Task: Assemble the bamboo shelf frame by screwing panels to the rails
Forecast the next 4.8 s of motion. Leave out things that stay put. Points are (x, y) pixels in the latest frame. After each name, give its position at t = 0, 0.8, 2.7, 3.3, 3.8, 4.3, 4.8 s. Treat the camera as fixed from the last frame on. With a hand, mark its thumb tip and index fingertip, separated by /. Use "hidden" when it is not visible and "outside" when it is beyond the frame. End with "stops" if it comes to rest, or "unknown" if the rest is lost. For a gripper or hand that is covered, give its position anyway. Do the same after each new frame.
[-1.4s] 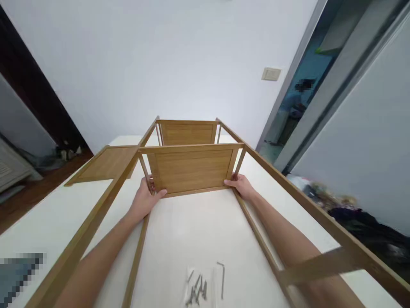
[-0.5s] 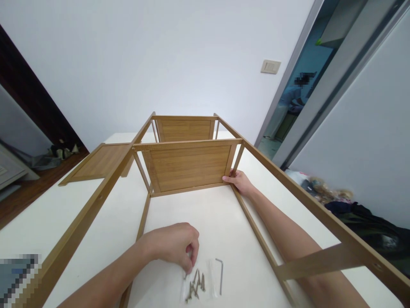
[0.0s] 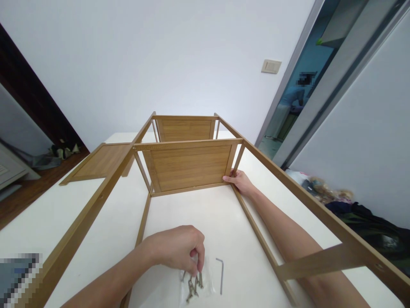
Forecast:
metal screw: (196, 279) (198, 264) hidden hidden hidden hidden hidden
left hand: (197, 278)/(202, 272) (198, 279)/(199, 275) (128, 146)/(126, 145) (130, 149)/(127, 145) (129, 147)/(130, 145) unknown

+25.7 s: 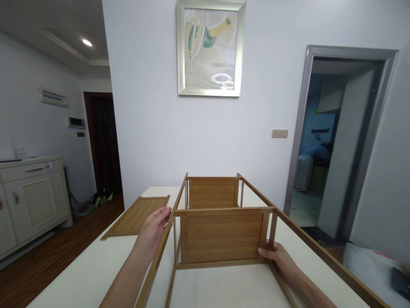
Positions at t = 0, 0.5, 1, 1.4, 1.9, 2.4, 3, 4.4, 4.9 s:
left hand: (171, 207)/(172, 208) (173, 207)/(177, 211) (174, 208)/(175, 211) (173, 210)/(170, 209) (173, 209)/(169, 208) (174, 206)/(174, 211) (174, 208)/(174, 211) (191, 261)/(189, 253) (191, 259)/(189, 251)

